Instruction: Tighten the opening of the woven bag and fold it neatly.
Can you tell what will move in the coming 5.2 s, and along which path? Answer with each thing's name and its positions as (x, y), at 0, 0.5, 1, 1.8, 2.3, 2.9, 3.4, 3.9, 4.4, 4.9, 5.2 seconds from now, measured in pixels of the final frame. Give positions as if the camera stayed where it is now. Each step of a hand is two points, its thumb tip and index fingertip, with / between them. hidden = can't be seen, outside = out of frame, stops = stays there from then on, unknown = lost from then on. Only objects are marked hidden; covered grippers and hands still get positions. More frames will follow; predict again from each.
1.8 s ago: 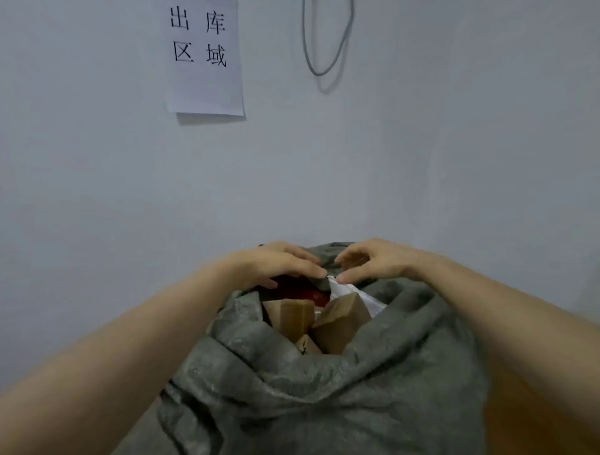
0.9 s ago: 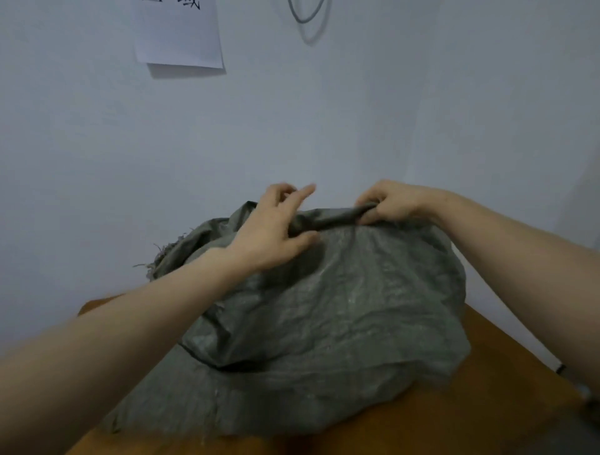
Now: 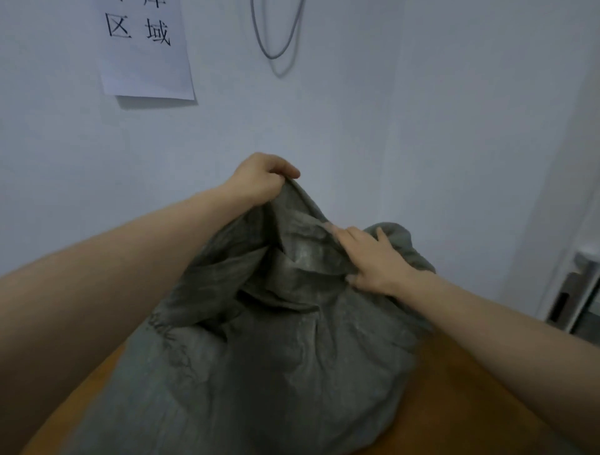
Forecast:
gray-green woven bag: (267, 333) (288, 312) (298, 302) (304, 313) (318, 289) (347, 231) (334, 239) (332, 253) (342, 239) (324, 228) (330, 236)
left hand: (286, 175)/(299, 171) (291, 179)/(289, 188) (279, 184)/(247, 191) (359, 248)/(347, 247) (325, 227)/(319, 217) (341, 162)/(328, 161) (355, 159)/(346, 154) (311, 214)/(291, 167) (317, 203)/(312, 195) (314, 142)/(308, 122) (325, 160)/(324, 151)
right hand: (337, 277)/(326, 222) (348, 188)/(358, 153) (405, 198)/(390, 190) (379, 235)/(390, 251) (373, 195)/(368, 195) (391, 120)/(382, 114) (339, 169)/(334, 136) (364, 166)/(365, 158) (386, 165)/(391, 160) (389, 141)/(376, 129) (374, 153)/(363, 128)

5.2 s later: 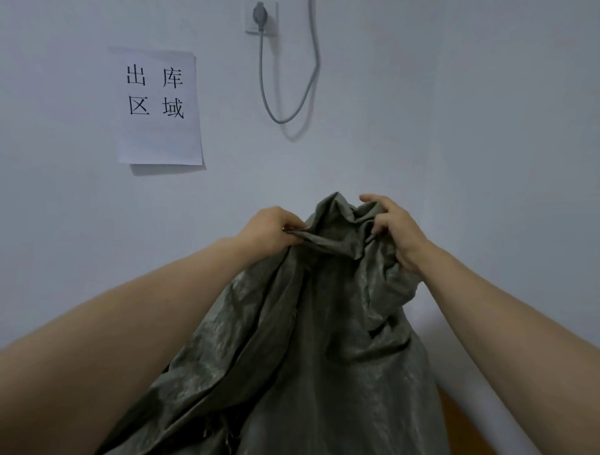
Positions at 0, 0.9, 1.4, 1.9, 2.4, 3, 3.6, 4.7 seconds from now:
gray-green woven bag: (300, 342) (276, 388) (283, 350) (275, 307) (292, 357) (296, 379) (289, 380) (271, 391)
left hand: (302, 236)/(305, 225) (239, 346)/(236, 253) (243, 229)/(245, 231) (233, 193)/(237, 196) (293, 268)/(298, 266) (299, 262)/(315, 246) (278, 265)/(298, 257) (244, 260)/(244, 212)
right hand: (367, 229)/(353, 198) (331, 274)/(330, 260) (363, 245)/(361, 227) (363, 197)/(349, 181) (365, 238)/(358, 238) (337, 275)/(327, 243) (382, 279)/(376, 267) (314, 283)/(322, 258)

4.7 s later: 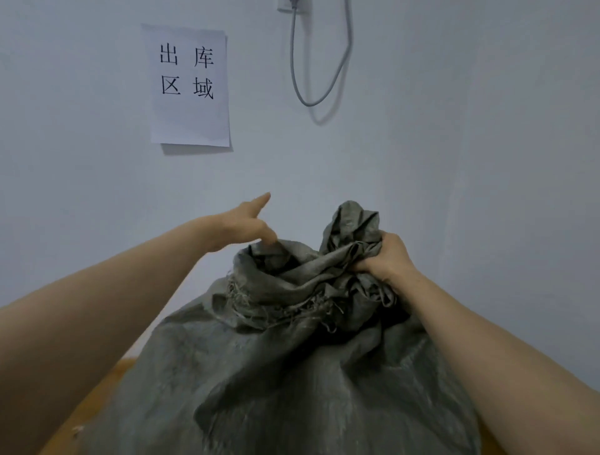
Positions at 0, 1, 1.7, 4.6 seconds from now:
gray-green woven bag: (295, 366) (317, 369) (302, 381) (268, 324)
left hand: (274, 240)/(274, 193) (353, 259)/(337, 233) (295, 311)/(280, 236) (193, 175)/(191, 177)
right hand: (341, 267)/(350, 243) (345, 282)/(335, 249) (347, 278)/(334, 260) (327, 242)/(334, 215)

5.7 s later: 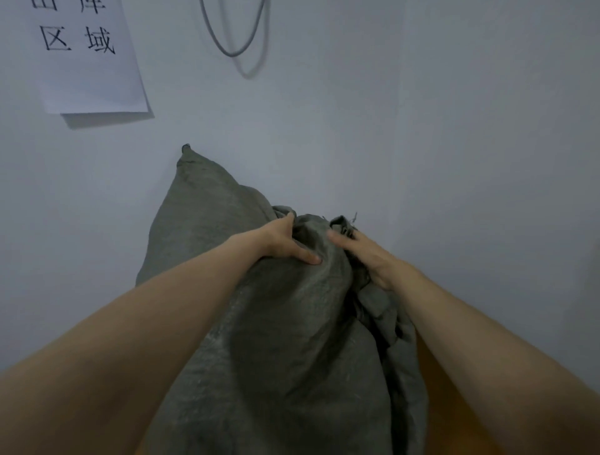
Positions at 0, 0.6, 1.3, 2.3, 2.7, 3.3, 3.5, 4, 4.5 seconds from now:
gray-green woven bag: (281, 328) (260, 339) (271, 339) (216, 352) (248, 359) (254, 366) (258, 369) (267, 366) (319, 351)
left hand: (323, 259)/(293, 214) (200, 238)/(148, 246) (177, 291)/(141, 307) (159, 213)/(153, 217) (241, 208)/(231, 207) (220, 302)/(172, 291) (226, 341)/(209, 335) (232, 267)/(219, 272) (285, 191)/(281, 183)
right hand: (317, 234)/(327, 236) (308, 258)/(331, 240) (335, 268)/(345, 252) (331, 298)/(341, 290) (239, 297)/(266, 267) (335, 282)/(341, 280) (335, 294)/(340, 297) (285, 291)/(304, 240) (319, 290)/(327, 249)

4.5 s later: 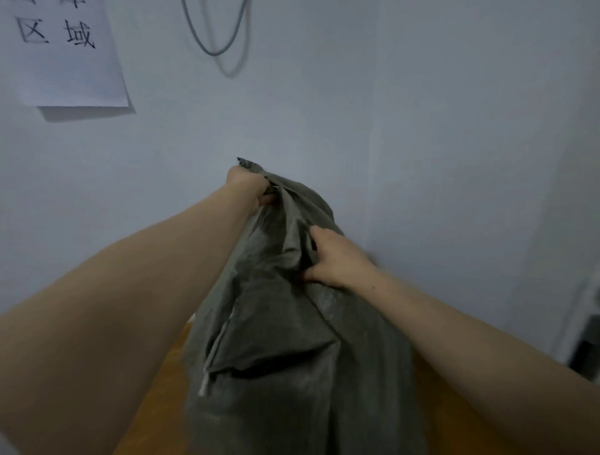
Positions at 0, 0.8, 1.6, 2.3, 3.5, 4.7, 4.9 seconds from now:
gray-green woven bag: (295, 328) (336, 322) (321, 325) (318, 310) (277, 263) (254, 308) (257, 303)
left hand: (266, 184)/(261, 176) (377, 260)/(370, 244) (299, 253)/(286, 233) (268, 254)/(268, 254) (166, 165)/(171, 162) (220, 246)/(221, 232) (182, 271)/(185, 249)
right hand: (295, 273)/(303, 237) (393, 235)/(392, 234) (368, 293)/(382, 270) (378, 265)/(383, 262) (365, 145)/(362, 127) (269, 242)/(269, 243) (281, 220)/(278, 226)

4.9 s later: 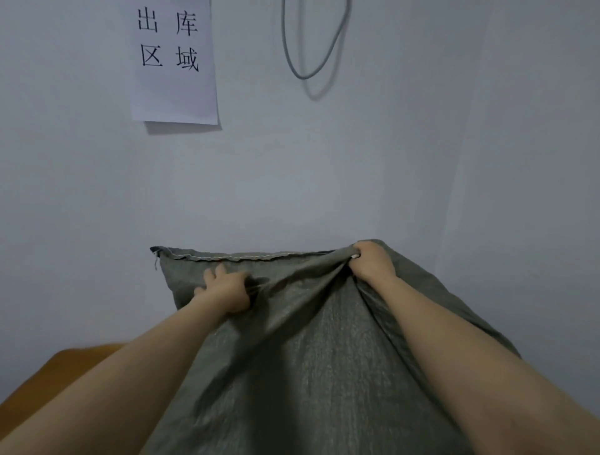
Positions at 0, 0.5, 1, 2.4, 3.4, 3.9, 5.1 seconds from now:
gray-green woven bag: (319, 347) (315, 314) (322, 286) (318, 285) (333, 338) (327, 340) (318, 315)
left hand: (245, 297)/(249, 272) (229, 208)/(236, 210) (227, 173)/(237, 174) (232, 165)/(234, 155) (322, 241)/(319, 231) (319, 238)/(315, 228) (278, 205)/(272, 198)
right hand: (354, 255)/(350, 262) (386, 209)/(383, 209) (403, 172)/(390, 170) (399, 163)/(376, 155) (400, 293)/(408, 241) (435, 293)/(430, 288) (411, 192)/(399, 198)

